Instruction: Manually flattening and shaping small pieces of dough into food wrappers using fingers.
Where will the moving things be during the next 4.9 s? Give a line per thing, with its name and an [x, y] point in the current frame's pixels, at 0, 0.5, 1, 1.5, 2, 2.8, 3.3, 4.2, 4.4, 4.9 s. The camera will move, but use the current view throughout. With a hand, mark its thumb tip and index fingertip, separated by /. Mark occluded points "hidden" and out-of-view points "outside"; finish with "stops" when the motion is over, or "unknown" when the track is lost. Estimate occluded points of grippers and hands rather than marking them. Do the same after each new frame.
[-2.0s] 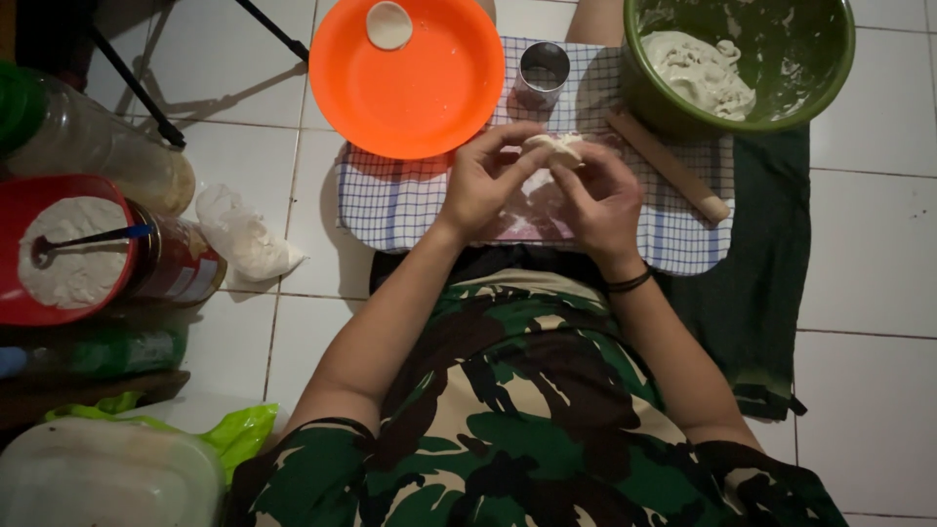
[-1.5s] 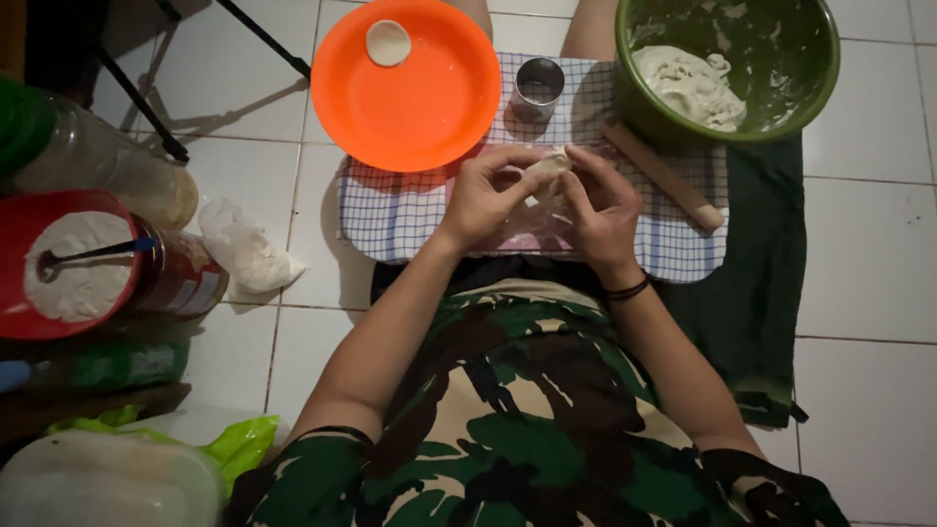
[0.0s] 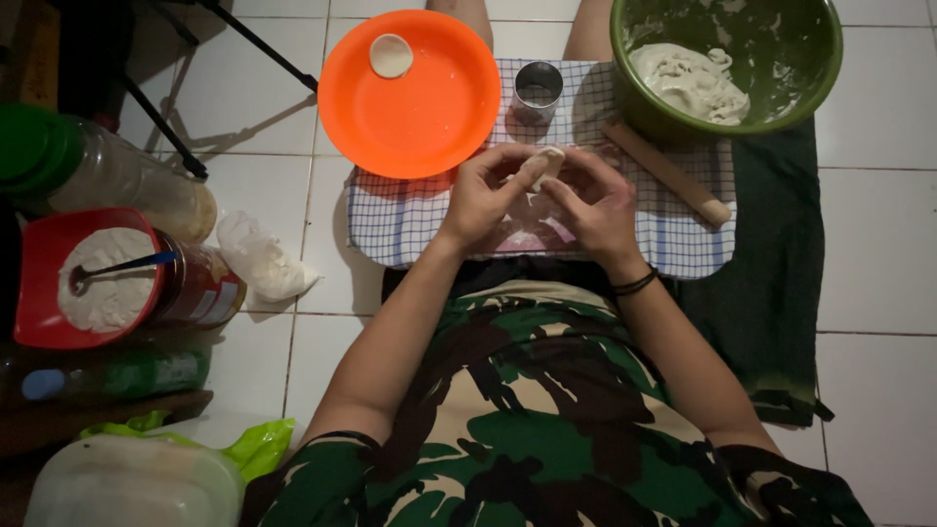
right hand: [541, 185]/[557, 150] [539, 181]/[545, 166] [534, 181]/[541, 157] [547, 177]/[555, 157] [542, 175]/[547, 171] [541, 194]/[546, 151] [535, 182]/[552, 158] [551, 177]/[557, 175] [546, 176]/[554, 149] [547, 174]/[550, 166]

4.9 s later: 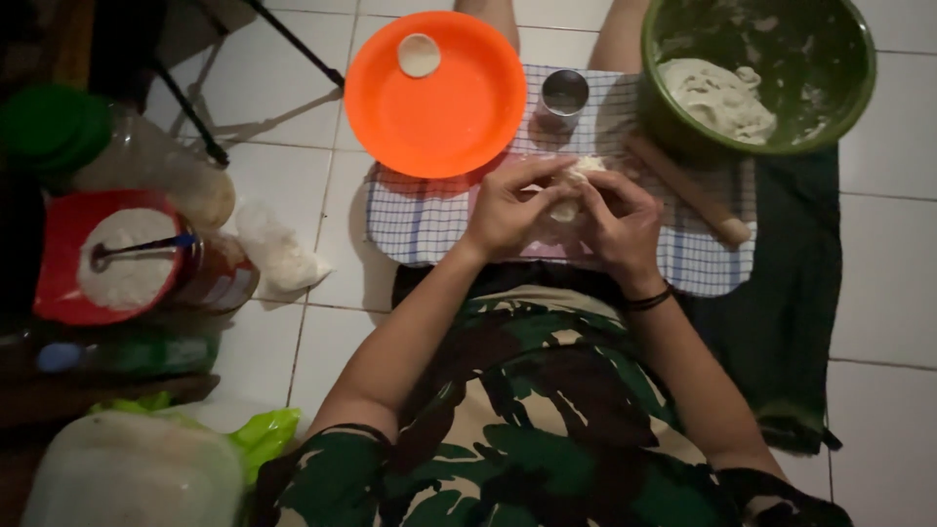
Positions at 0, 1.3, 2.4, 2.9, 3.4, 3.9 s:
left hand: [570, 187]/[569, 153] [575, 178]/[570, 160] [579, 192]/[577, 161] [581, 191]/[575, 152] [575, 191]/[571, 170] [569, 190]/[572, 175]
right hand: [572, 185]/[576, 177] [571, 182]/[576, 172] [594, 179]/[604, 153] [584, 186]/[601, 162] [566, 193]/[584, 163] [580, 193]/[592, 164]

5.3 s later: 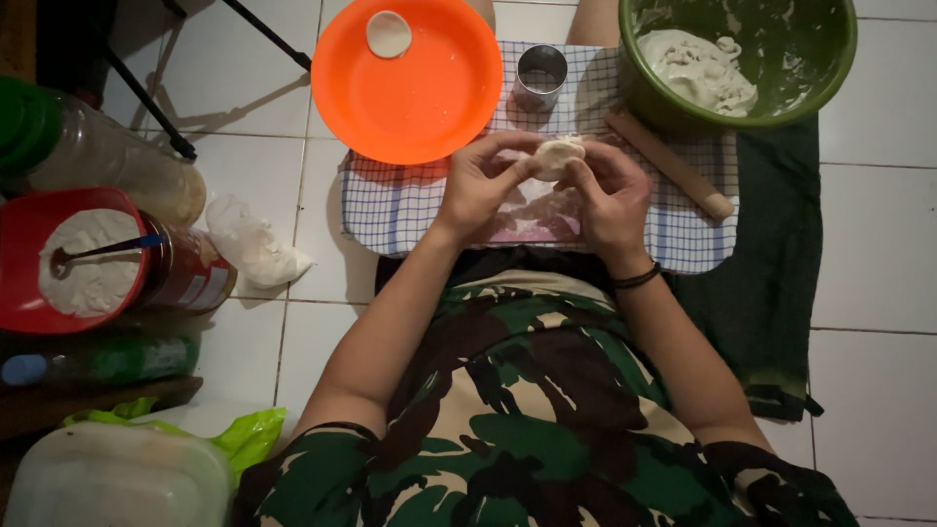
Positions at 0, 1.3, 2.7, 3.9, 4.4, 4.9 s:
right hand: [568, 160]/[572, 146] [537, 178]/[549, 158] [552, 170]/[558, 147] [548, 169]/[557, 158] [572, 152]/[575, 141] [563, 165]/[577, 129]

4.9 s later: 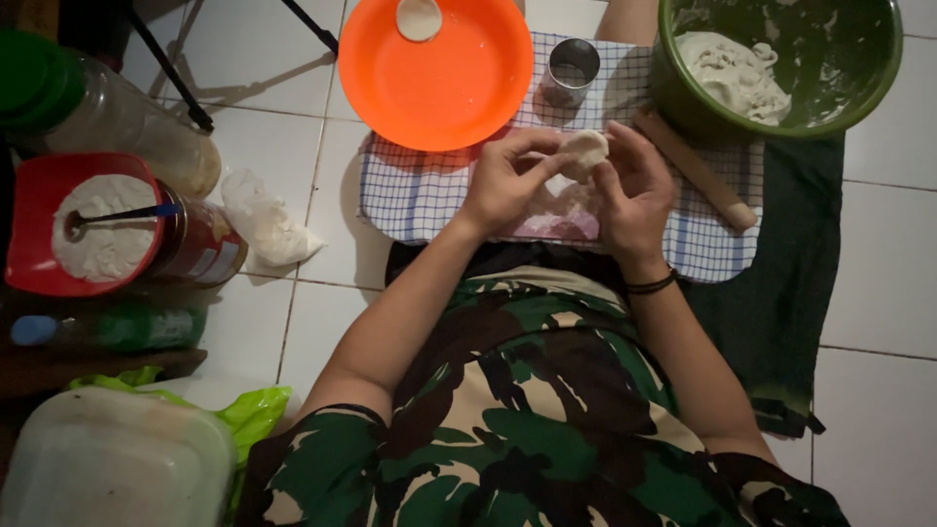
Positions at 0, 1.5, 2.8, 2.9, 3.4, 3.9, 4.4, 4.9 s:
small white dough disc: [583, 152] [567, 153] [581, 155] [581, 153] [583, 149] [555, 157] [571, 156] [563, 160]
right hand: [588, 161]/[606, 125] [548, 185]/[585, 125] [582, 161]/[591, 148] [583, 162]/[594, 149] [584, 156]/[595, 144] [553, 181]/[566, 160] [568, 173]/[572, 164] [562, 169]/[576, 140]

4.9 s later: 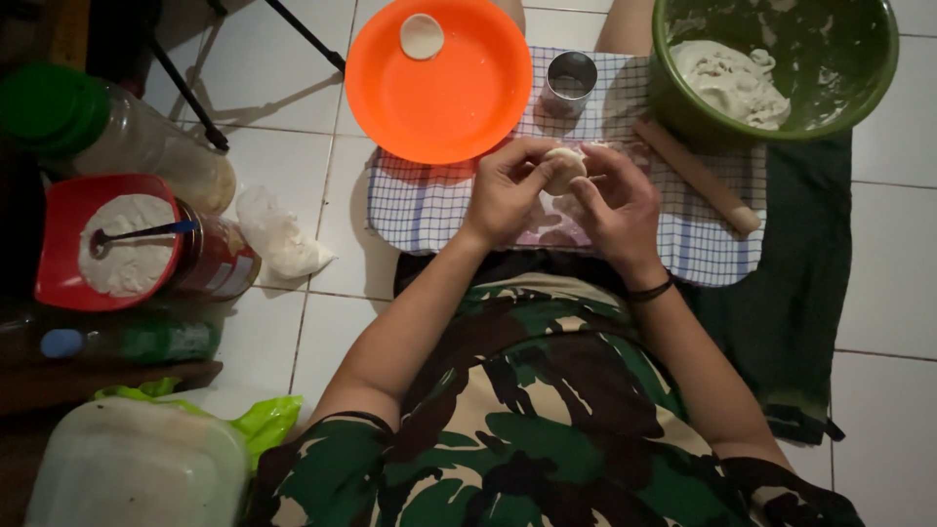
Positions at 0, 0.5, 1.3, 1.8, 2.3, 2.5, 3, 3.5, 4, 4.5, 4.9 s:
small white dough disc: [562, 168] [566, 175] [579, 178] [577, 172] [567, 168] [555, 168] [573, 164] [566, 178] [569, 163] [571, 165] [582, 155]
left hand: [565, 160]/[567, 145] [572, 172]/[573, 140] [570, 172]/[574, 159] [565, 168]/[567, 150] [577, 176]/[574, 143] [560, 159]/[558, 148] [577, 178]/[569, 148] [571, 178]/[565, 162] [559, 171]/[563, 156] [567, 170]/[568, 146] [557, 156]/[560, 128]
right hand: [561, 178]/[575, 149] [570, 181]/[576, 172] [578, 177]/[582, 165] [580, 176]/[600, 137] [563, 178]/[572, 163] [549, 184]/[562, 162] [573, 175]/[578, 166] [552, 186]/[559, 167] [569, 184]/[575, 175] [580, 167]/[587, 151] [599, 163]/[601, 142]

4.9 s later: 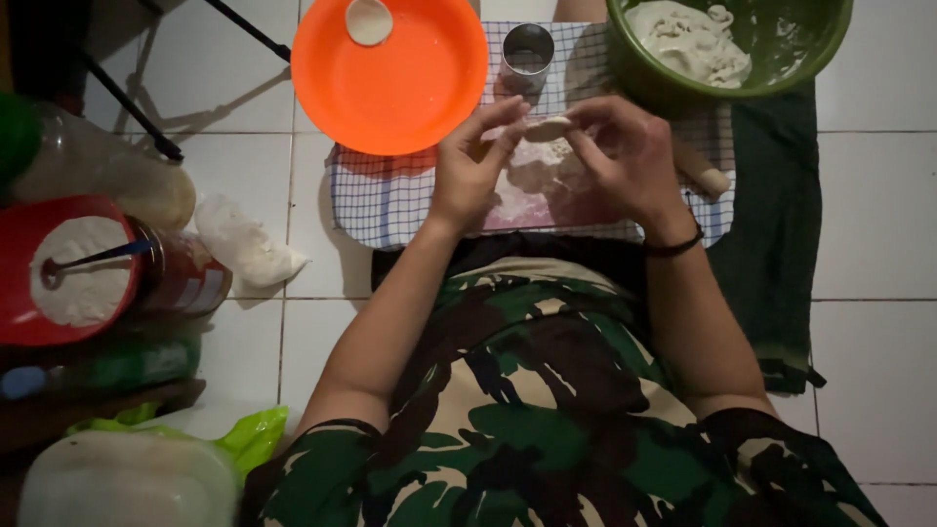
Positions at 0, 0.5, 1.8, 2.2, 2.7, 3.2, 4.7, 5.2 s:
small white dough disc: [548, 130] [540, 169] [532, 172] [533, 171] [532, 137] [541, 140] [540, 160] [545, 139]
left hand: [523, 133]/[522, 104] [514, 129]/[518, 108] [508, 127]/[516, 109] [511, 128]/[518, 111] [553, 165]/[533, 101] [552, 147]/[546, 125] [541, 152]/[538, 129] [542, 147]/[538, 116]
right hand: [566, 137]/[565, 114] [570, 196]/[551, 181] [551, 204]/[548, 196] [539, 191]/[560, 175] [545, 150]/[555, 130] [550, 148]/[563, 132] [543, 155]/[551, 142] [543, 153]/[548, 132]

